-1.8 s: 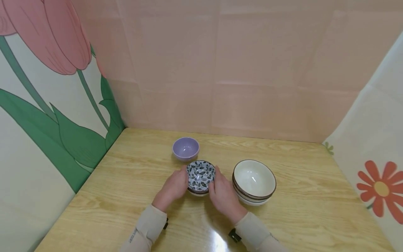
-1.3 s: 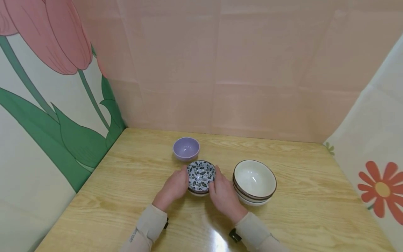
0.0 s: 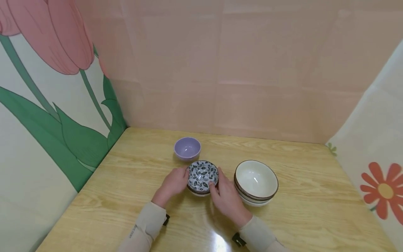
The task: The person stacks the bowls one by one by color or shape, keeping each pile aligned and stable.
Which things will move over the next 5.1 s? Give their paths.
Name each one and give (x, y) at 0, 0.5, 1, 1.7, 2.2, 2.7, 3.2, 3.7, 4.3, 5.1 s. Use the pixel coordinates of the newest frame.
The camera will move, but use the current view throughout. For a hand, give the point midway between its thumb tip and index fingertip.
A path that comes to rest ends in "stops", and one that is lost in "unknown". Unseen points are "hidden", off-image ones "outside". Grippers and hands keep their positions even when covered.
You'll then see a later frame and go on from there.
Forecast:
stack of small bowls with leaf-patterned bowl: (203, 178) (202, 178) (202, 178) (202, 178) (202, 178) (202, 178) (202, 178) (202, 179) (202, 178) (202, 189)
small purple bowl: (188, 148) (188, 148) (188, 148) (188, 148) (188, 148) (188, 149) (188, 149) (185, 151) (185, 147) (200, 169)
left hand: (201, 169) (200, 170) (200, 170) (200, 172) (188, 157) (187, 150) (187, 150) (184, 151) (183, 148) (198, 162)
right hand: (225, 174) (224, 174) (224, 175) (224, 175) (225, 176) (223, 180) (222, 182) stops

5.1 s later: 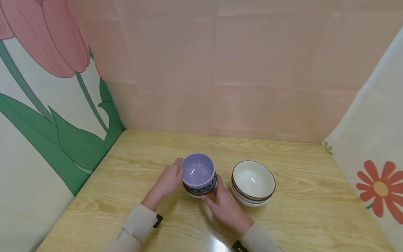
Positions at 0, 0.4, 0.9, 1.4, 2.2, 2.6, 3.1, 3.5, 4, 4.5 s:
left hand: (195, 163) (197, 168) (196, 170) (195, 170) (195, 172) (195, 170) (196, 168) (196, 167) (196, 170) (196, 170)

